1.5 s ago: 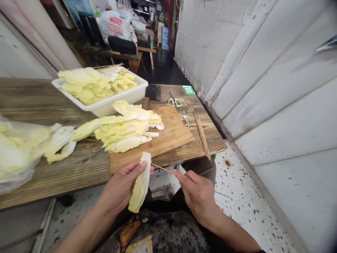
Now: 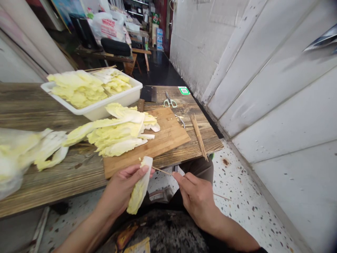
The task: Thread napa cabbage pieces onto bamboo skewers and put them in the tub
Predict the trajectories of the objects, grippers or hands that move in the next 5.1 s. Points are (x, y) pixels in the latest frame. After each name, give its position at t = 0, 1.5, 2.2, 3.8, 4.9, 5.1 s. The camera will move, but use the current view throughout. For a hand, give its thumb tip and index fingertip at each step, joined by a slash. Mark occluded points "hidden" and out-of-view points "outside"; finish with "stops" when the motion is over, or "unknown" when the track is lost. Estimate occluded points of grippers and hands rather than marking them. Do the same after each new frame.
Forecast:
bamboo skewer: (171, 174) (166, 189) (162, 233) (165, 241) (160, 239) (159, 239)
long napa cabbage piece: (141, 186) (158, 204) (146, 246) hidden outside (148, 249)
left hand: (153, 167)/(152, 169) (161, 194)/(163, 195) (138, 239)/(155, 229) unknown
right hand: (182, 179)/(172, 173) (173, 192)/(163, 186) (178, 227)/(162, 223) (175, 234)/(167, 227) (168, 241)/(159, 235) (167, 238)/(162, 227)

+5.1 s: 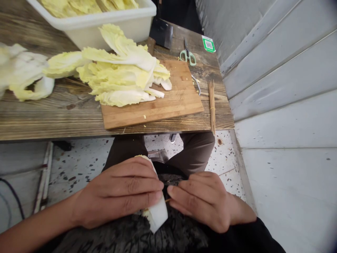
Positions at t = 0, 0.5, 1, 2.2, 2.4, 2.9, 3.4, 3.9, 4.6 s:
bamboo skewer: (168, 200) hidden hidden (178, 135) (182, 136) (174, 147) (176, 147) (178, 147) (178, 149)
long napa cabbage piece: (156, 207) (157, 158) (166, 154) (175, 144) (177, 141) (176, 154) (177, 154) (179, 155) (181, 158)
broad napa cabbage piece: (124, 98) (124, 98) (124, 98) (141, 97) (142, 102) (141, 143) (145, 147) (147, 149) (149, 151)
left hand: (142, 195)/(166, 197) (162, 159)/(169, 158) (169, 158)/(170, 156) (139, 100)/(141, 99) (139, 96)/(141, 96) (151, 128)/(148, 130) (158, 132)/(154, 134) (160, 133)/(154, 137) (162, 138)/(158, 142)
right hand: (176, 201)/(171, 190) (177, 167)/(168, 166) (176, 164)/(170, 165) (192, 150)/(189, 143) (192, 149)/(185, 144) (188, 155)/(179, 155) (188, 153)/(180, 155) (190, 154)/(182, 157) (192, 158)/(184, 160)

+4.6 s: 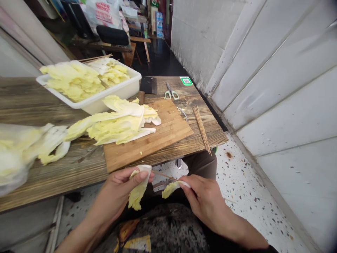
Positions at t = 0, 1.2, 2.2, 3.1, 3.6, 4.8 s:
bamboo skewer: (170, 178) (180, 222) (175, 221) (170, 216) (218, 205) hidden
long napa cabbage piece: (173, 186) (182, 208) (181, 207) (177, 202) (168, 195) (175, 171)
broad napa cabbage piece: (139, 187) (142, 222) (141, 200) (146, 196) (149, 187) (174, 164)
slender napa cabbage piece: (135, 135) (135, 135) (135, 135) (135, 135) (135, 135) (144, 130)
left hand: (150, 172)/(151, 175) (153, 225)/(168, 210) (126, 243)/(153, 210) (130, 238)/(158, 210) (142, 227)/(162, 202) (137, 139)/(141, 134)
right hand: (183, 184)/(178, 188) (201, 223)/(187, 209) (200, 227)/(182, 211) (185, 228)/(173, 208) (173, 218)/(164, 198) (190, 161)/(182, 165)

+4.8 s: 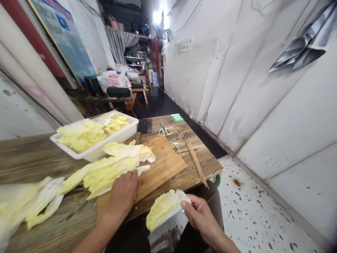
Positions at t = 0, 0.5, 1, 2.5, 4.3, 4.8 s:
bamboo skewer: hidden hidden hidden (144, 218) (153, 225) (154, 231)
long napa cabbage piece: (168, 214) (165, 209) (161, 204) (167, 215) (176, 211) (173, 216)
broad napa cabbage piece: (163, 205) (158, 204) (153, 203) (157, 216) (163, 219) (160, 223)
slender napa cabbage piece: (139, 170) (139, 170) (131, 199) (132, 211) hidden hidden
left hand: (132, 181)/(136, 174) (137, 180)/(137, 187) (128, 186)/(131, 181) (120, 224)/(131, 208) unknown

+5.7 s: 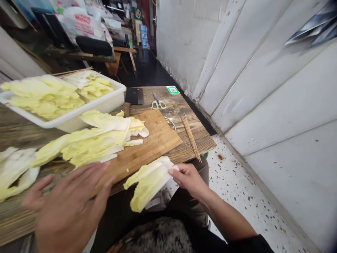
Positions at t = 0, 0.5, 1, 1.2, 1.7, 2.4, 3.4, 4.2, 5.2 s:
bamboo skewer: hidden hidden hidden hidden hidden hidden (143, 175) (145, 179) (148, 199)
long napa cabbage piece: (154, 188) (156, 177) (154, 180) (154, 182) (151, 186) (151, 186) (151, 193) (153, 195) (176, 191)
broad napa cabbage piece: (150, 179) (154, 170) (151, 173) (151, 174) (146, 184) (146, 183) (146, 189) (148, 191) (166, 195)
slender napa cabbage piece: (145, 171) (151, 161) (148, 165) (147, 167) (139, 182) (139, 182) (139, 186) (140, 190) (156, 198)
small napa cabbage piece: (104, 160) (110, 157) (109, 159) (107, 164) (111, 166) (111, 175) (124, 187) (126, 189) (142, 189)
left hand: (110, 179)/(111, 157) (110, 158)/(111, 158) (107, 160)/(105, 159) (109, 162)/(107, 163) (113, 168)/(113, 167) (122, 164)/(121, 163) (134, 173)/(134, 174) (137, 178)/(136, 177) (128, 219)/(142, 197)
right hand: (168, 170)/(173, 180) (170, 165)/(177, 174) (168, 168)/(175, 177) (167, 171)/(171, 180) (161, 182)/(153, 181) (160, 181)/(154, 181) (163, 183)/(157, 189) (164, 185)/(160, 194) (182, 202)/(170, 193)

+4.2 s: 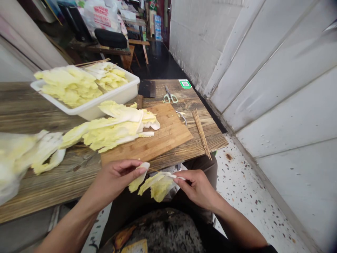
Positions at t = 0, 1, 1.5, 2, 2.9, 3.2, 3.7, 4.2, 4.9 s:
bamboo skewer: (156, 171) (158, 190) (158, 194) (159, 194) (158, 195) (157, 194) (157, 196) (225, 202) hidden
long napa cabbage piece: (163, 186) (186, 186) (187, 189) (187, 189) (187, 189) (186, 188) (185, 189) (180, 188) (162, 167)
broad napa cabbage piece: (158, 183) (176, 188) (176, 192) (176, 192) (176, 192) (175, 191) (173, 192) (169, 193) (159, 159)
slender napa cabbage piece: (151, 180) (166, 190) (166, 194) (167, 193) (166, 193) (165, 193) (164, 195) (161, 197) (156, 153)
small napa cabbage piece: (138, 178) (153, 180) (153, 182) (154, 183) (154, 184) (154, 185) (154, 185) (156, 185) (150, 150)
left hand: (149, 169)/(147, 167) (139, 206)/(153, 187) (138, 203)/(149, 185) (139, 205)/(151, 184) unknown
right hand: (174, 178)/(169, 186) (192, 198)/(180, 187) (193, 203)/(181, 191) (192, 203)/(181, 191) (192, 204)/(180, 191) (190, 203)/(178, 189) (187, 207)/(176, 192) (182, 206)/(172, 191) (173, 170)/(170, 161)

